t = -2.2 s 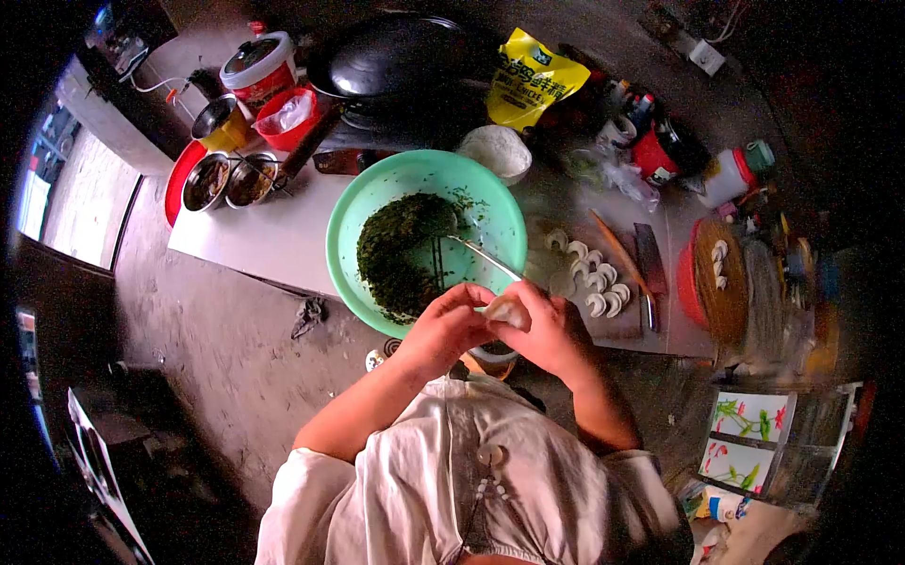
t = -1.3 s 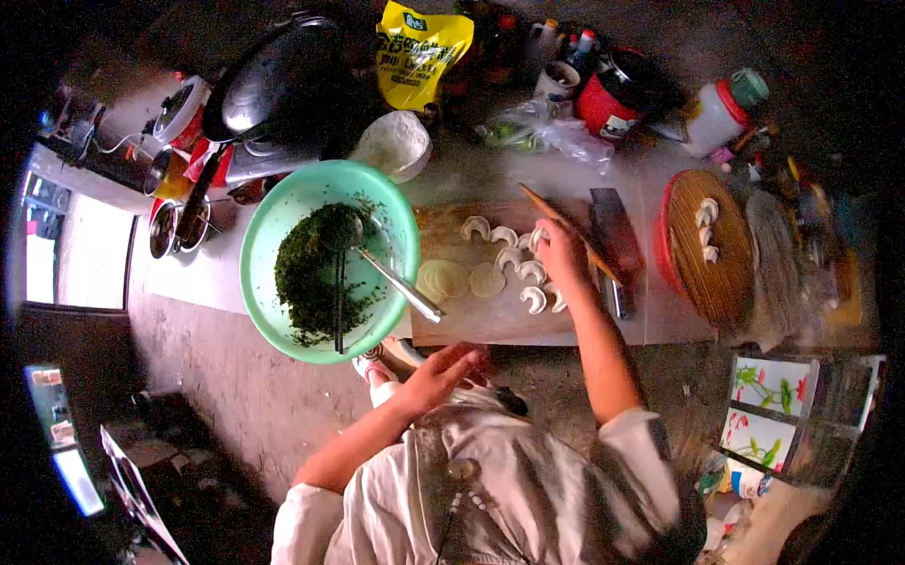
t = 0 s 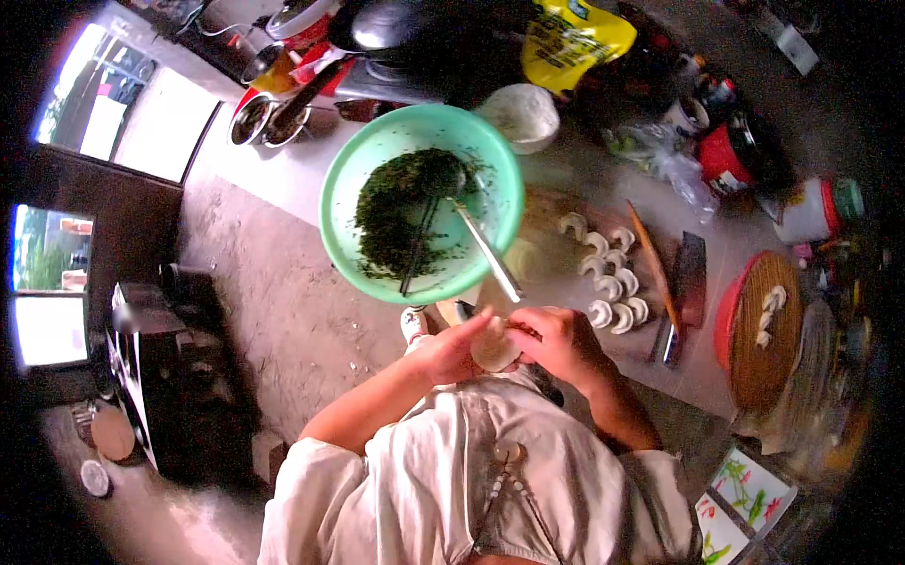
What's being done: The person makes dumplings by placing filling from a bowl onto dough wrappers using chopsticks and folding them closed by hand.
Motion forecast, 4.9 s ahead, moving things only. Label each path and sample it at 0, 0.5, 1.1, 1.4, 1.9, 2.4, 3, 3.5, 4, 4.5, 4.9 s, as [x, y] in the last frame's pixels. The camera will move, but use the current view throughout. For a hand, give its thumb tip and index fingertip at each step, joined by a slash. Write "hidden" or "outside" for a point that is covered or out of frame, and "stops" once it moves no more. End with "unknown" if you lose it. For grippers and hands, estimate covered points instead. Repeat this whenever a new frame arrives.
round dough wrapper: [495, 345] [323, 278] [334, 260] [337, 262] [333, 262] [329, 259] [368, 240] [360, 235] [342, 243] [332, 249] [332, 247]
pair of black chopsticks: [417, 246] [418, 245] [442, 239] [456, 239] [448, 241] [450, 239] [384, 255] [353, 278] [434, 247] stops
left hand: [489, 312]/[521, 330] [318, 268]/[330, 265] [322, 253]/[335, 244] [326, 256]/[340, 247] [321, 262]/[335, 247] [318, 259]/[331, 244] [354, 249]/[368, 228] [346, 231]/[362, 222] [328, 239]/[347, 236] [315, 239]/[333, 238] [315, 239]/[334, 236]
right hand: [519, 331]/[521, 325] [415, 245]/[420, 241] [442, 225]/[439, 229] [456, 222]/[449, 234] [451, 222]/[444, 234] [452, 222]/[441, 234] [404, 247]/[399, 251] [363, 310]/[370, 302] [464, 232]/[452, 239] [445, 229]/[439, 239] [447, 224]/[442, 234]

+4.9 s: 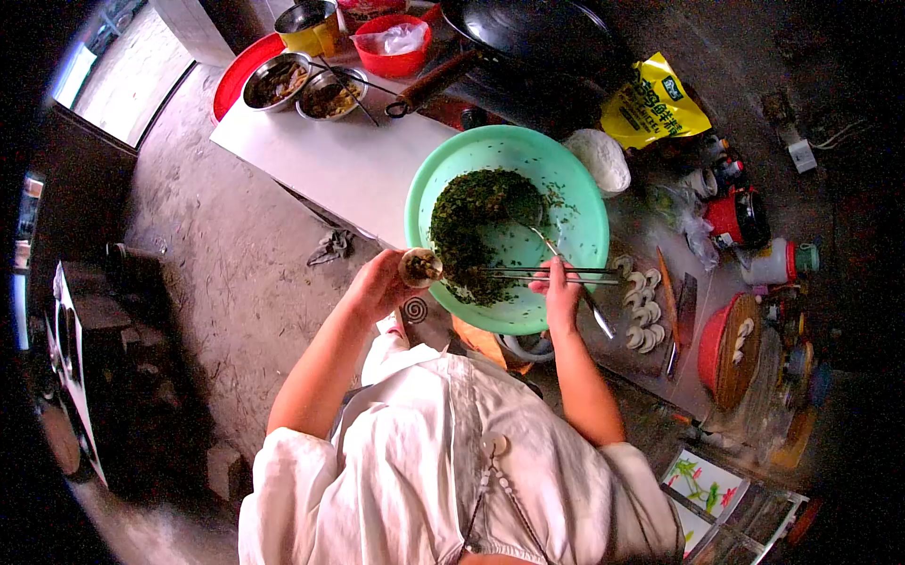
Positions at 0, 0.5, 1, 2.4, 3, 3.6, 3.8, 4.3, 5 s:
round dough wrapper: [420, 267] [422, 267] [475, 262] [473, 274] [473, 278] [471, 282] [466, 279] [457, 261] [570, 315]
pair of black chopsticks: [546, 275] [546, 279] [539, 294] [569, 277] [562, 283] [560, 280] [559, 280] [516, 282] [523, 250]
left hand: [405, 256]/[427, 255] [405, 254]/[427, 255] [465, 252]/[486, 253] [456, 248]/[488, 258] [453, 253]/[487, 262] [453, 255]/[483, 261] [443, 252]/[477, 259] [438, 249]/[463, 244] [584, 334]/[587, 300]
right hand: [556, 258]/[544, 267] [563, 262]/[549, 270] [568, 302]/[559, 303] [602, 263]/[584, 270] [593, 271]/[577, 279] [594, 268]/[578, 276] [593, 268]/[577, 276] [528, 306]/[515, 299] [583, 314]/[594, 309]

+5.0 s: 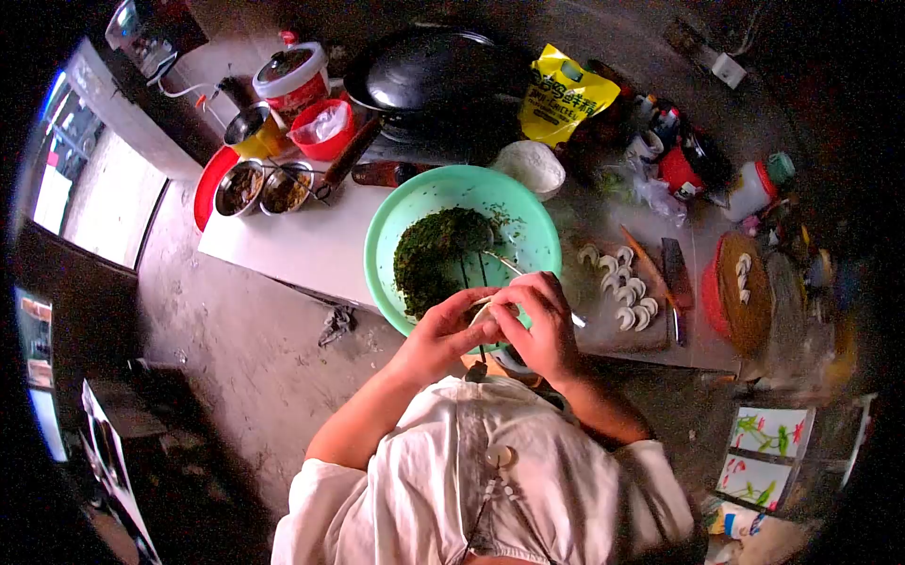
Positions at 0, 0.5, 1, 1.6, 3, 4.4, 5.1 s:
round dough wrapper: [484, 311] [515, 295] [535, 292] [534, 293] [537, 321] [529, 320] [526, 337]
left hand: [495, 322]/[500, 294] [508, 297]/[516, 272] [534, 295]/[532, 268] [533, 295]/[531, 270] [544, 345]/[538, 284] [537, 332]/[539, 312] [530, 345]/[531, 332]
right hand: [500, 307]/[506, 299] [539, 307]/[546, 289] [552, 304]/[565, 283] [558, 294]/[571, 272] [547, 321]/[555, 313] [536, 322]/[541, 311] [539, 318]/[554, 313]

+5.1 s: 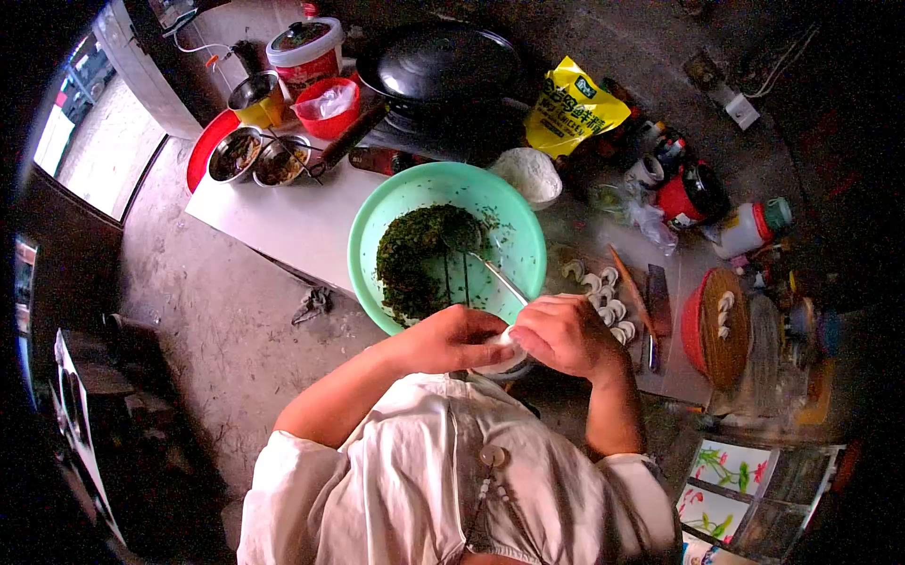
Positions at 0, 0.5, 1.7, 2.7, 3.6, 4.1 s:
round dough wrapper: [502, 346] [496, 339] [492, 302] [492, 287] [503, 314] [503, 325]
left hand: [506, 355]/[508, 342] [505, 340]/[500, 342] [490, 314]/[496, 284] [488, 306]/[486, 267] [493, 313]/[498, 285] [498, 316]/[507, 311]
right hand: [518, 329]/[533, 325] [515, 325]/[528, 327] [521, 304]/[524, 311] [518, 311]/[525, 329] [527, 317]/[528, 326] [527, 317]/[531, 324]

